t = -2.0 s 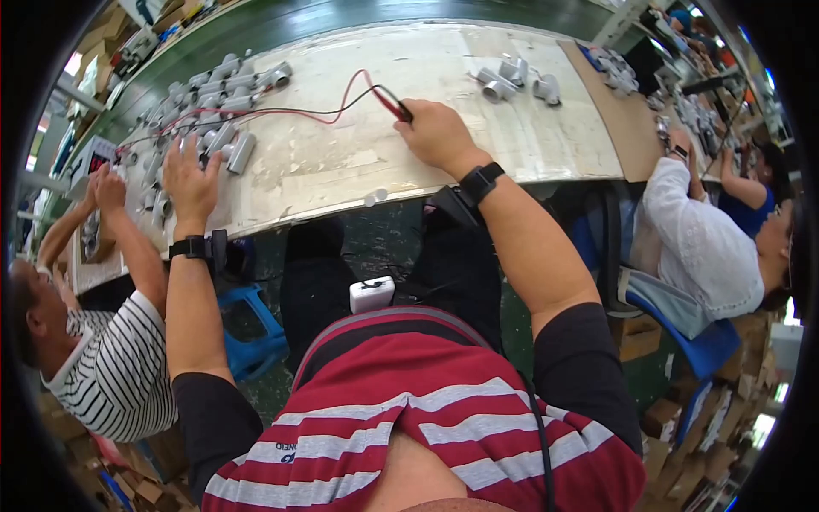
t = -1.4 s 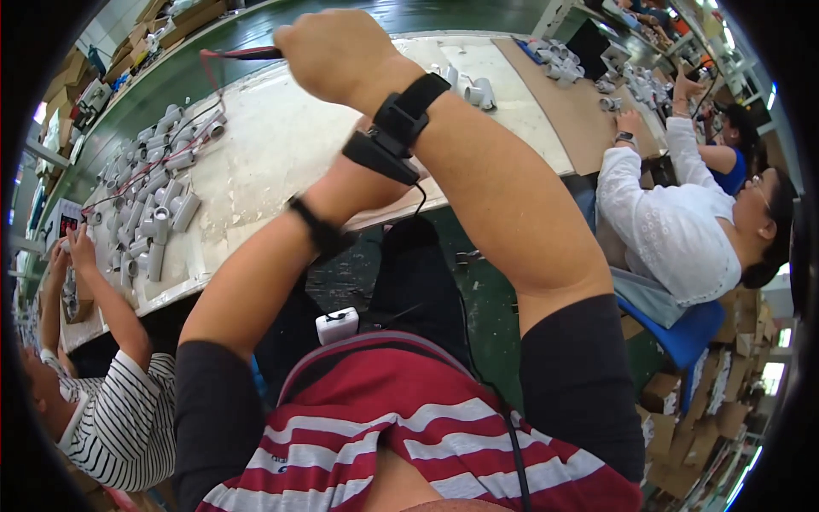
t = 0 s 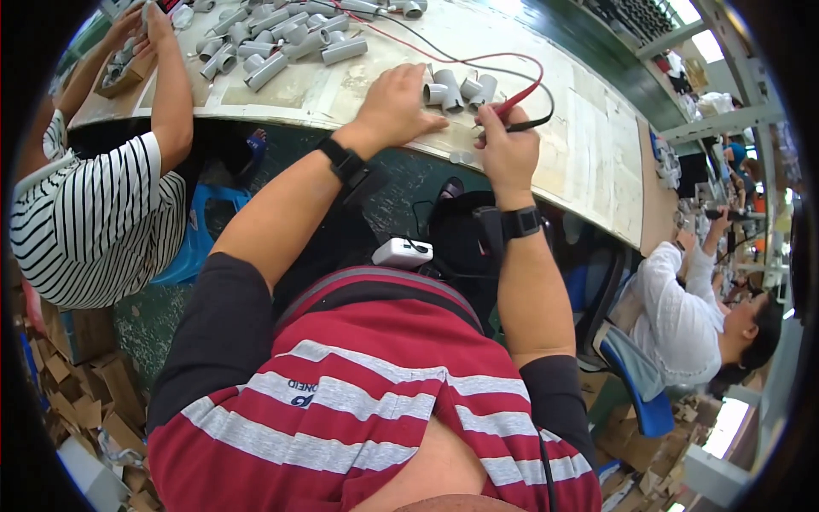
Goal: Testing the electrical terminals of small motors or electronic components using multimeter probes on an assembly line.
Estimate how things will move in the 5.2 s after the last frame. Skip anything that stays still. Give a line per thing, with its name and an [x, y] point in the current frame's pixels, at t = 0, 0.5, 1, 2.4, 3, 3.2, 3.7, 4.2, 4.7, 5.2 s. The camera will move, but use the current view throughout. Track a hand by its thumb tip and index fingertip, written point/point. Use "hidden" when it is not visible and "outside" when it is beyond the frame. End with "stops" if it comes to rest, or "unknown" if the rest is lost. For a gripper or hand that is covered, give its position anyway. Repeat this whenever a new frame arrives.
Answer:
red and black test probes: [504, 116] [493, 126] [449, 105] [422, 104] [424, 105] [424, 107] [422, 104] [510, 68] [549, 60] [545, 79]
gray T-shaped motor housing: [443, 87] [441, 94] [387, 161] [389, 152] [389, 153] [391, 153] [390, 154] [327, 25] hidden hidden
gray T-shaped motor housing: [444, 91] [477, 90] [477, 90] [477, 90] [477, 90] [477, 90] [477, 90] [477, 90] [477, 90] [457, 91]
left hand: [441, 114]/[426, 67] [446, 112]/[432, 75] [387, 176]/[390, 138] [386, 162]/[391, 128] [387, 163]/[391, 129] [387, 164]/[392, 130] [388, 167]/[393, 130] [342, 41]/[324, 15] [465, 87]/[454, 62] [464, 102]/[455, 79]
right hand: [483, 109]/[481, 112] [472, 124]/[478, 125] [426, 102]/[426, 104] [395, 110]/[399, 109] [397, 112]/[401, 111] [398, 112]/[402, 112] [396, 109]/[401, 112] [485, 58]/[485, 59] [523, 52]/[522, 54] [517, 70]/[516, 71]

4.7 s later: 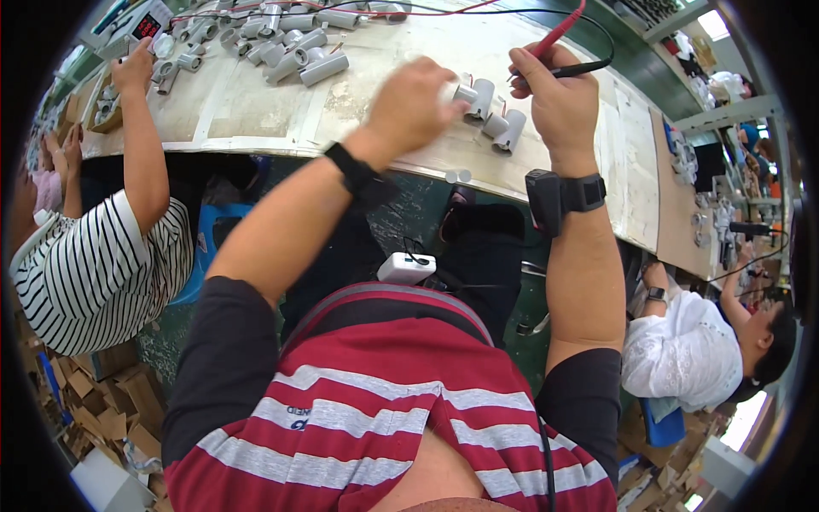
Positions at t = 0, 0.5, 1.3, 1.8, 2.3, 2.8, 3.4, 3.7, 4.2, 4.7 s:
red and black test probes: [548, 59] [544, 81] [416, 119] [404, 125] [404, 128] stops
gray T-shaped motor housing: [475, 99] [450, 101] [373, 198] stops
left hand: [458, 94]/[445, 67] [459, 110]/[448, 85] [386, 188]/[383, 163] stops
right hand: [517, 53]/[517, 54] [512, 74]/[512, 74] [387, 124]/[389, 122] [378, 134]/[382, 131] stops

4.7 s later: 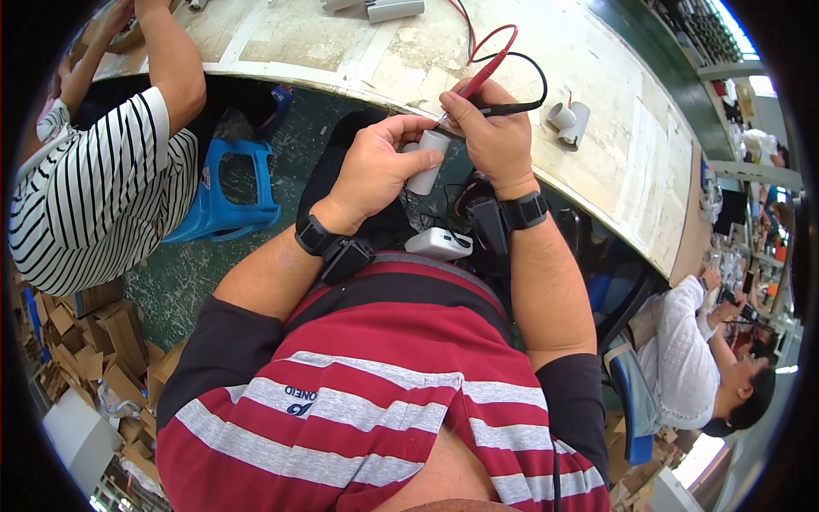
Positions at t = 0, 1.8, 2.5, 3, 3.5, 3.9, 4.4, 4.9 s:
red and black test probes: [475, 99] hidden hidden hidden [465, 105] [458, 107] [457, 102] [527, 115]
gray T-shaped motor housing: [426, 161] [425, 163] [424, 165] [423, 166] [421, 168] [432, 197] stops
left hand: [439, 156]/[440, 128] [439, 161]/[438, 131] [440, 164]/[436, 133] [440, 166]/[435, 135] [437, 169]/[432, 139] [426, 156]/[427, 147] [423, 153]/[427, 149] [423, 215]/[428, 206]

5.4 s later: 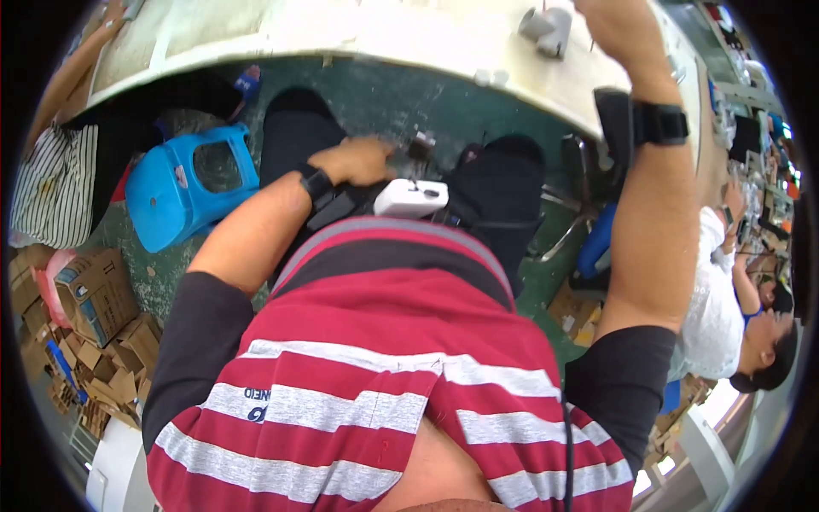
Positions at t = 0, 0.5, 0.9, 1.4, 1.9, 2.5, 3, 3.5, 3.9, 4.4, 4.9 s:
red and black test probes: [543, 3] outside stops
gray T-shaped motor housing: [422, 142] [422, 142] [422, 142] [422, 142] [422, 142] [422, 142] [430, 137] [417, 132] [305, 194] [224, 1] hidden
red plastic stool: hidden [399, 168] [406, 197] [357, 233] [359, 255] [337, 243] [332, 240] stops
left hand: [394, 176]/[388, 158] [374, 172]/[376, 162] [346, 222]/[348, 206] [307, 265]/[303, 246] [338, 273]/[322, 260] [338, 248]/[325, 239] [334, 245]/[322, 237] [339, 247]/[327, 241] [323, 205]/[321, 185] [227, 16]/[231, 17] unknown
right hand: outside [581, 1]/outside [605, 140]/[590, 125] [488, 176]/[491, 167] [433, 173]/[441, 163] [430, 168]/[440, 151] [444, 163]/[438, 147] [423, 154]/[419, 150] [325, 192]/[285, 150] [251, 28]/outside unknown

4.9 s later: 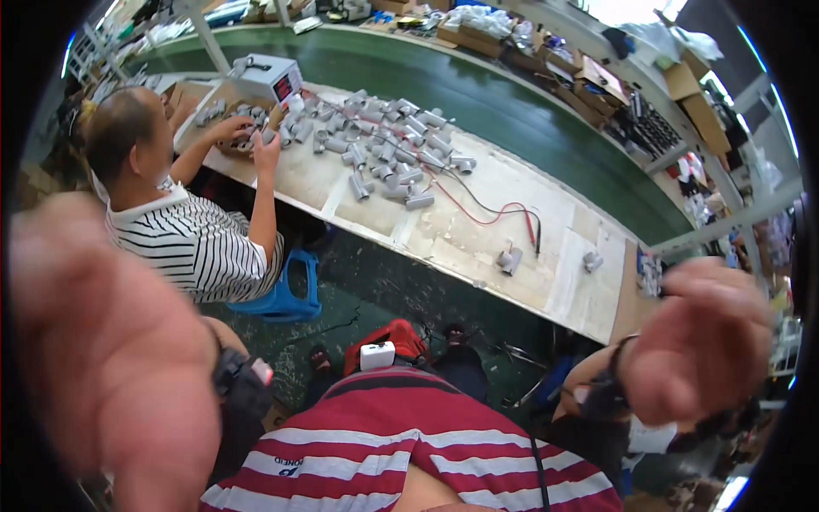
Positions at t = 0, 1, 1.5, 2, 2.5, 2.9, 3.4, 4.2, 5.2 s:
red and black test probes: [534, 233] [534, 233] [534, 233] [534, 233] [534, 233] [534, 233] [534, 233] [560, 215] [543, 229]
gray T-shaped motor housing: [509, 260] [509, 260] [509, 260] [509, 260] [509, 260] [507, 262] [470, 246] [469, 236] [468, 236]
gray T-shaped motor housing: [592, 261] [592, 261] [592, 261] [592, 261] [592, 261] [585, 263] [503, 252] [501, 245] [501, 245]
left hand: [240, 385]/[207, 354] [565, 258]/[579, 241] [530, 242]/[552, 225] [619, 241]/[637, 230] unknown

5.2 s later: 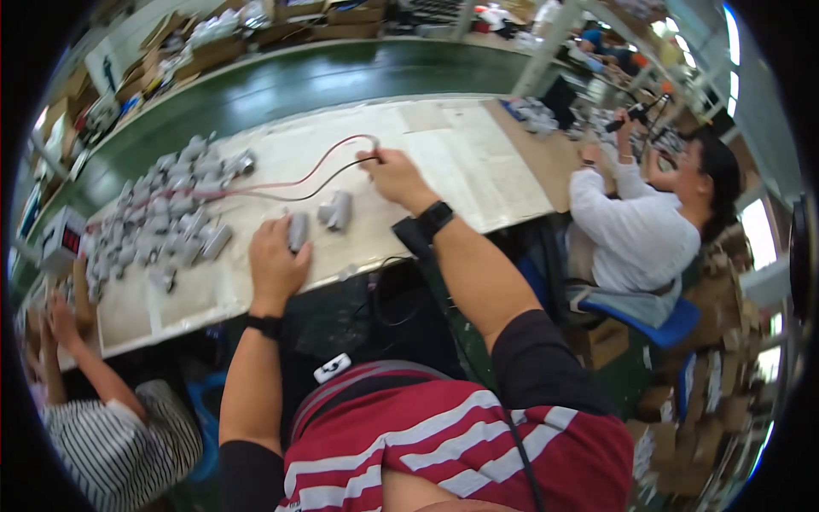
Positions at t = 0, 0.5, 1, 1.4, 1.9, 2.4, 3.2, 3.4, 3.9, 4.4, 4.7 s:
red and black test probes: [376, 156] [303, 229] [317, 272] [369, 224] [383, 206] [288, 256] [272, 263] stops
gray T-shaped motor housing: [296, 232] [286, 238] [286, 238] [286, 238] [283, 253] [270, 323] stops
left hand: [306, 245]/[288, 217] [298, 265]/[305, 253] [313, 302]/[318, 306] [310, 294]/[304, 286] [299, 271]/[279, 242] [294, 331]/[277, 301] stops
right hand: [360, 162]/[365, 170] [283, 210]/[282, 237] [306, 286]/[306, 291] [352, 229]/[352, 235] [369, 212]/[374, 216] [278, 256]/[278, 257] [266, 278]/[268, 273] stops

